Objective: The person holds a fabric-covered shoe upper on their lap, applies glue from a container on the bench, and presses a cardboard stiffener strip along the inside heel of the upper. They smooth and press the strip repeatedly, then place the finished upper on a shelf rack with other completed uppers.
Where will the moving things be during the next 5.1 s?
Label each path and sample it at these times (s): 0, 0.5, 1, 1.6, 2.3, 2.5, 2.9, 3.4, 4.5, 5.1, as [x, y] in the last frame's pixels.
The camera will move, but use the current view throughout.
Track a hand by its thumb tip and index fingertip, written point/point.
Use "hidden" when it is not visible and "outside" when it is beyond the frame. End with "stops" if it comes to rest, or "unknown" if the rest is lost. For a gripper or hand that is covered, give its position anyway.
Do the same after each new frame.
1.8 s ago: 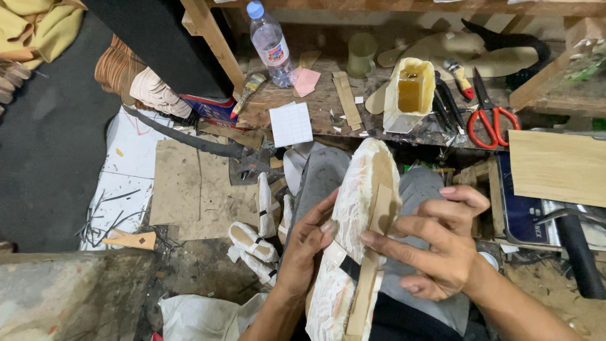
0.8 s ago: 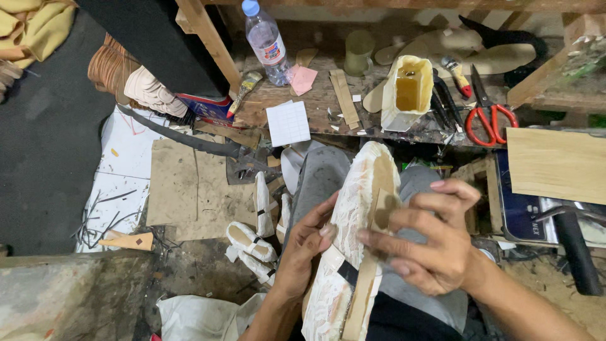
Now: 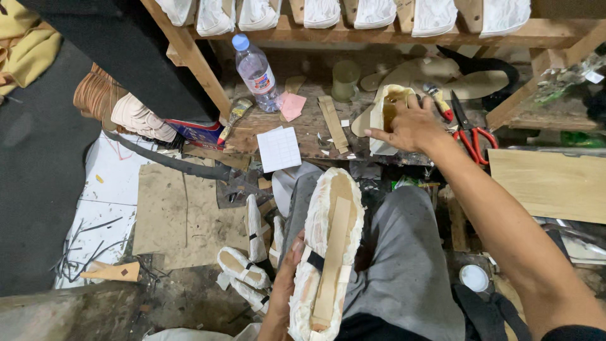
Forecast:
white lace shoe upper on last with black strap tab: [327, 254] [332, 225] [355, 259] [360, 275] [357, 268] [353, 263] [347, 262] [348, 273] [358, 291] [328, 261]
left hand: [296, 245]/[319, 228] [309, 221]/[314, 192] [329, 255]/[330, 209] [333, 277]/[332, 223] [330, 272]/[331, 221] [328, 269]/[326, 219] [320, 267]/[320, 217] [323, 275]/[326, 224] [329, 314]/[339, 247] [296, 251]/[321, 228]
right hand: [370, 132]/[399, 132] [424, 221]/[373, 201] [410, 306]/[368, 249] [397, 336]/[372, 280] [390, 339]/[369, 304] outside/[365, 311] outside/[359, 314] [380, 317]/[360, 282] [402, 295]/[382, 260] [387, 125]/[396, 122]

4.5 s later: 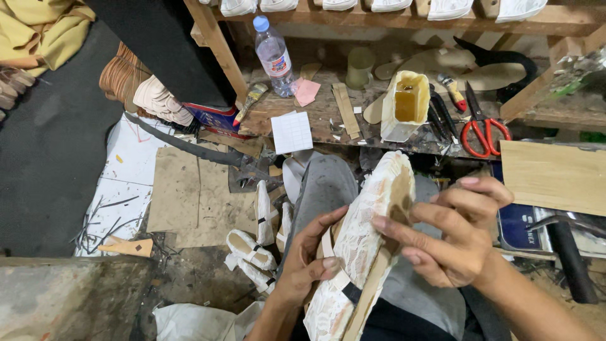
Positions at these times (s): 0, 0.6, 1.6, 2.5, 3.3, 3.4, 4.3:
white lace shoe upper on last with black strap tab: [362, 248] [335, 226] [338, 210] [327, 193] [331, 211] [335, 216] [321, 200]
left hand: [333, 263]/[346, 211] [305, 215]/[330, 198] [310, 200]/[331, 184] [300, 188]/[322, 175] [304, 202]/[322, 187] [309, 209]/[329, 191] [293, 205]/[322, 190]
right hand: [403, 241]/[385, 211] [399, 105]/[407, 104] [367, 165]/[353, 151] [400, 138]/[364, 144] [377, 305]/[332, 260] [391, 242]/[347, 211] [500, 192]/[500, 141]

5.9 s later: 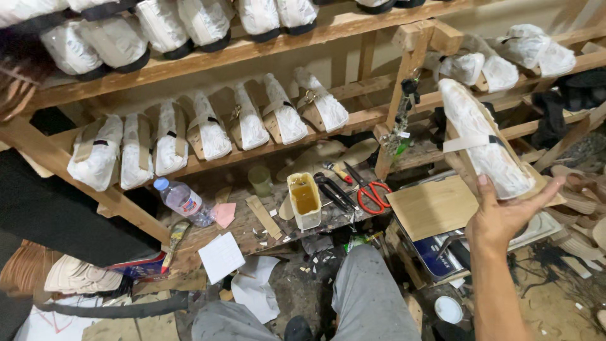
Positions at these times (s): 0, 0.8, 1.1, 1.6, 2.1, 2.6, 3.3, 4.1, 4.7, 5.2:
white lace shoe upper on last with black strap tab: [485, 140] [429, 86] stops
white lace shoe upper on last with buckle strap: [321, 102] [321, 102] [321, 102] [321, 102] [321, 102] [321, 102] [321, 102] [321, 102] [329, 98] [305, 77]
cardboard stiffener strip: [264, 216] [264, 216] [264, 216] [264, 216] [259, 215] [256, 212] [249, 211] [380, 284] [407, 295] [403, 291]
right hand: [478, 178]/[557, 173] [426, 92]/[468, 108] [430, 102]/[456, 116] [255, 236]/[251, 211] [248, 236]/[239, 208] [246, 229]/[237, 209] [250, 225]/[241, 200] [408, 308]/[424, 282] [437, 319]/[458, 292] [433, 320]/[454, 294]

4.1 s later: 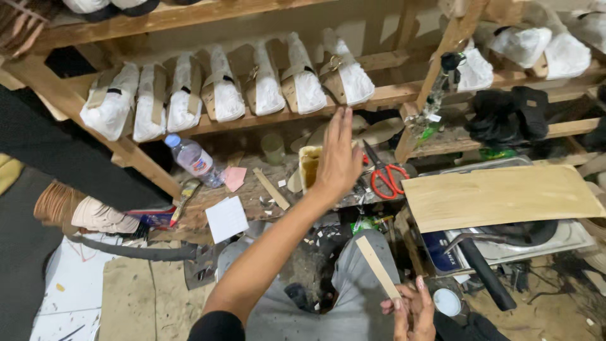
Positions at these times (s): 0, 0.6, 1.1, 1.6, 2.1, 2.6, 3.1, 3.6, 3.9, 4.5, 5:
white lace shoe upper on last with buckle strap: [347, 71] [354, 67] [330, 39] [322, 199] [306, 266] [308, 266] [309, 266] [303, 271] [303, 269] [313, 267] [315, 262]
cardboard stiffener strip: [379, 270] [404, 285] [401, 280] [443, 280] [348, 272] [325, 267] [325, 262] [315, 273] [312, 272] [318, 266] [317, 260]
black-handled cobbler's hammer: [481, 267] [481, 267] [481, 267] [481, 267] [481, 267] [481, 267] [481, 267] [481, 267] [481, 267] [481, 267] [468, 253]
left hand: [356, 145]/[346, 106] [370, 84]/[372, 41] [344, 18]/[327, 17] [268, 216]/[277, 198] [264, 287]/[259, 263] [246, 275]/[264, 259] [276, 274]/[266, 261] [287, 279]/[273, 266] [287, 277]/[272, 265] [282, 274]/[274, 262] [276, 266]/[273, 256]
right hand: [403, 300]/[425, 277] [431, 315]/[460, 292] [426, 316]/[454, 294] [470, 312]/[500, 292] [362, 283]/[375, 257] [332, 266]/[347, 239] [326, 264]/[349, 233] [306, 280]/[324, 218] [304, 279]/[320, 220] [332, 269]/[344, 215] [452, 265]/[486, 241]

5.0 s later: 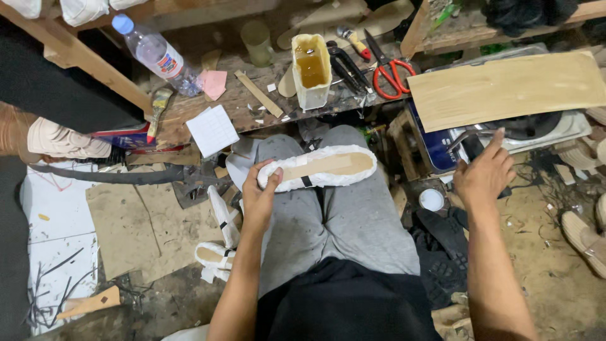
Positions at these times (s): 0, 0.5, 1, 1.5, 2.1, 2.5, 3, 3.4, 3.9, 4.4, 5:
white lace shoe upper on last with buckle strap: [318, 168] [322, 159] [314, 160] [321, 159] [317, 159] [321, 169] [319, 166] [316, 169] [265, 193] [228, 206] [269, 191]
cardboard stiffener strip: [317, 168] [321, 156] [304, 159] [321, 155] [315, 157] [322, 174] [320, 172] [317, 173] [265, 186] [235, 196] [288, 187]
black-handled cobbler's hammer: [472, 150] [479, 155] [357, 181] [306, 185] [379, 167] [396, 109] [365, 75] [345, 86] stops
left hand: [279, 172]/[274, 163] [284, 162]/[277, 155] [278, 164]/[270, 157] [252, 165]/[270, 158] [279, 165]/[269, 158] [298, 186]/[281, 171] [297, 187]/[280, 170] [291, 197]/[272, 164] [273, 220]/[245, 177] [240, 224]/[209, 199] [276, 212]/[261, 195]
right hand: [461, 160]/[504, 130] [456, 178]/[502, 150] [338, 194]/[339, 177] [306, 194]/[313, 186] [375, 172]/[378, 157] [395, 125]/[424, 90] [364, 98]/[382, 57] [345, 168]/[341, 109] [312, 116]/[313, 73] [288, 69]/[312, 66] [347, 209]/[288, 178]

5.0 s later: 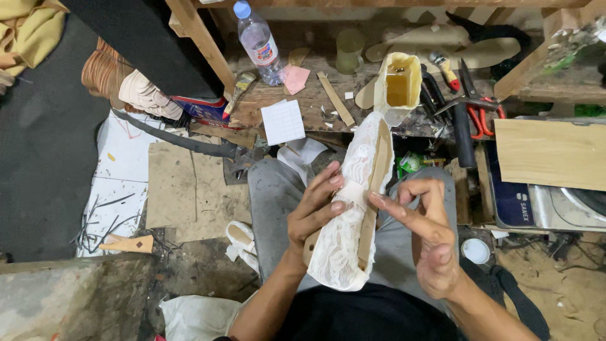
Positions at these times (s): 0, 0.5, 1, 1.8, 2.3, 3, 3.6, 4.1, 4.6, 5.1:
white lace shoe upper on last with buckle strap: [352, 202] [364, 216] [361, 218] [359, 217] [360, 218] [357, 216] [324, 193] [339, 171] [353, 186] [356, 192]
cardboard stiffener strip: [372, 204] [385, 219] [384, 217] [384, 215] [384, 215] [368, 214] [334, 190] [353, 171] [372, 180] [378, 184]
left hand: [352, 224]/[346, 204] [362, 243]/[357, 224] [362, 243]/[357, 225] [358, 241]/[354, 225] [359, 243]/[354, 226] [351, 254]/[331, 216] [322, 230]/[300, 198] [340, 211]/[320, 187] [350, 228]/[335, 210] [355, 235]/[337, 212]
right hand: [452, 249]/[378, 196] [428, 279]/[388, 214] [415, 278]/[383, 221] [406, 282]/[376, 239] [403, 271]/[377, 238] [412, 172]/[432, 118] [370, 106]/[403, 107] [400, 221]/[365, 179] [391, 260]/[365, 203] [391, 275]/[362, 228]

